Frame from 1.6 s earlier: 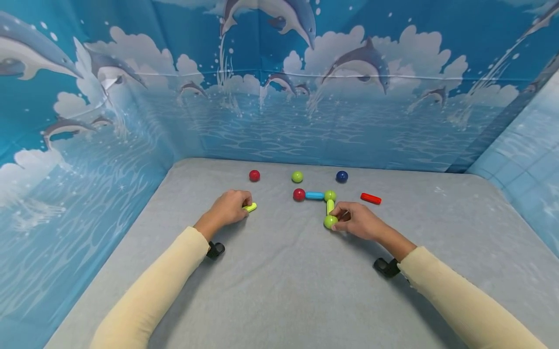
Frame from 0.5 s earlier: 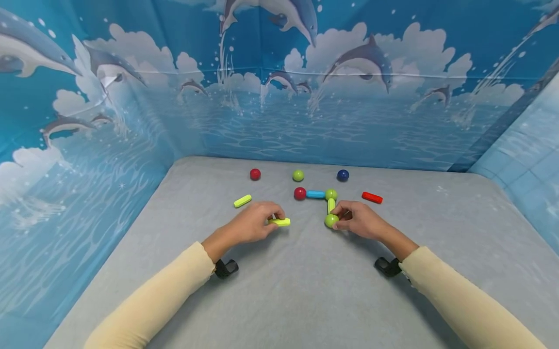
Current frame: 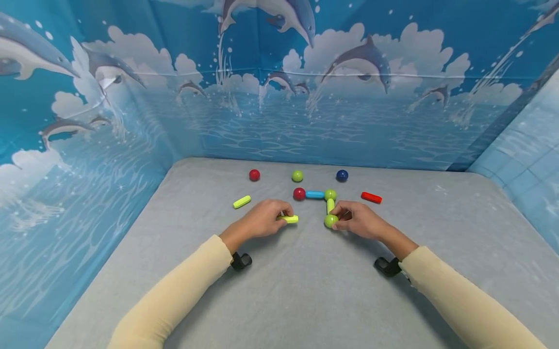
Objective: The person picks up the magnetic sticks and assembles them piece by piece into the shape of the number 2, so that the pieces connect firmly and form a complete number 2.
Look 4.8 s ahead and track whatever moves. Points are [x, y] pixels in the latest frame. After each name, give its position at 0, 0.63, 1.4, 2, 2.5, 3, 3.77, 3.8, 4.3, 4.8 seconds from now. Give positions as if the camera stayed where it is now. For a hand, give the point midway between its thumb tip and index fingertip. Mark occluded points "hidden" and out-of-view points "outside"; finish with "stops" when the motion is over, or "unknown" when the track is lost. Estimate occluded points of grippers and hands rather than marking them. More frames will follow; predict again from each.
yellow-green magnetic stick: [289, 219] [303, 215] [315, 222] stops
left hand: [298, 221] [310, 216] [322, 222] [323, 223] [323, 222] [314, 200] [301, 182] [301, 181] [301, 176] [303, 180]

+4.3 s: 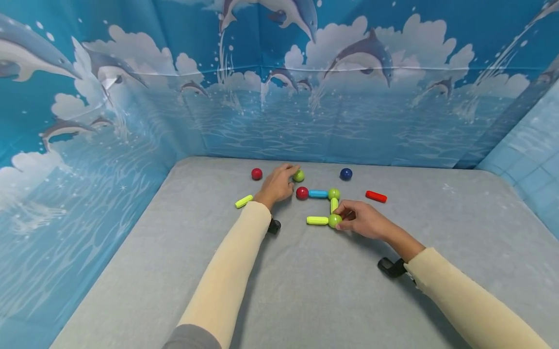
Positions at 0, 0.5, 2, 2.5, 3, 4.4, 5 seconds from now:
green magnetic ball: [299, 175] [298, 180] [274, 206] [289, 219] [295, 220] [299, 220] [300, 220]
left hand: [304, 174] [307, 179] [284, 206] [299, 217] [306, 219] [311, 217] [261, 186]

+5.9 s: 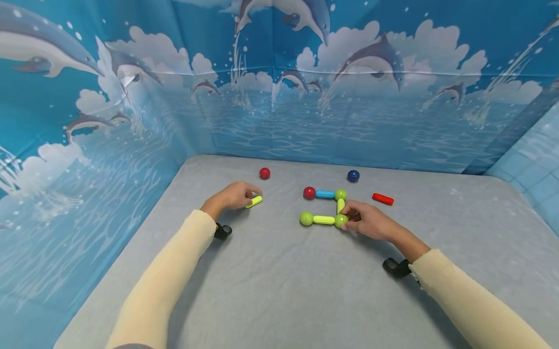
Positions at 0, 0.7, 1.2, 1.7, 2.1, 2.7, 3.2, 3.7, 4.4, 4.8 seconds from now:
yellow-green magnetic stick: [254, 202] [260, 219] [293, 233] [302, 232] stops
left hand: [264, 199] [270, 216] [302, 229] [312, 229] [312, 230] [313, 230] [289, 213] [271, 191] [269, 171] [272, 170]

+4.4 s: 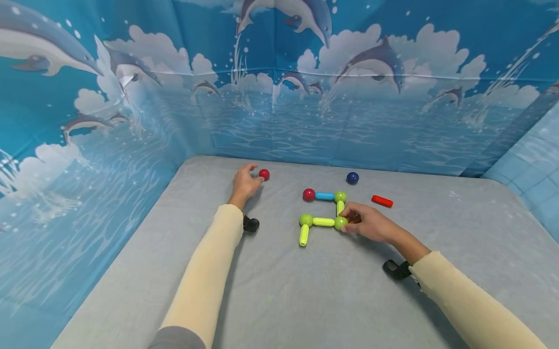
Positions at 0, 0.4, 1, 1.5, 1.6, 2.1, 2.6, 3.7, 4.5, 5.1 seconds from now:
red magnetic ball: [264, 174] [265, 175] [265, 176] [273, 183] [274, 188] [281, 230] [292, 255] [299, 250] stops
left hand: [269, 172] [272, 171] [273, 176] [281, 184] [282, 190] [290, 232] [301, 254] [308, 249] stops

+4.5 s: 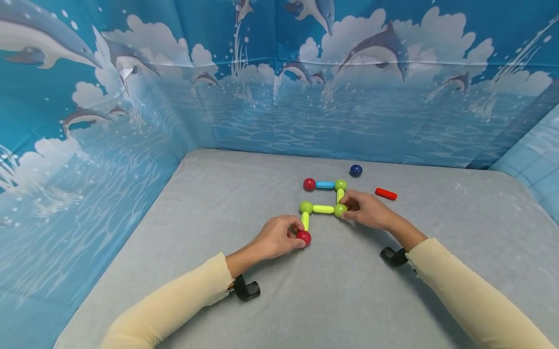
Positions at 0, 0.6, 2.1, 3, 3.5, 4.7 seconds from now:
red magnetic stick: [386, 194] [386, 194] [368, 228] [333, 235] [324, 239] [325, 240]
right hand: [350, 212] [387, 189] [377, 231] [342, 237] [333, 240] [367, 173]

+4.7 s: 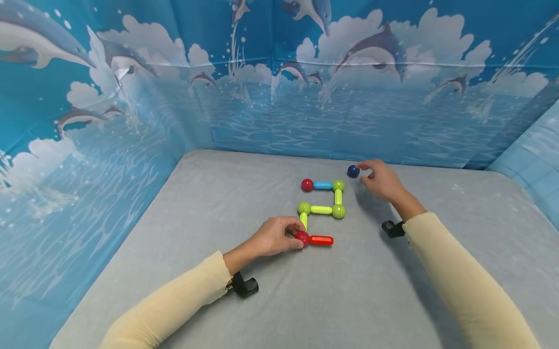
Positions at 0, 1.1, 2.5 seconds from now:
dark blue magnetic ball: [353, 172] [360, 181] [360, 241]
right hand: [365, 174] [365, 180] [366, 242]

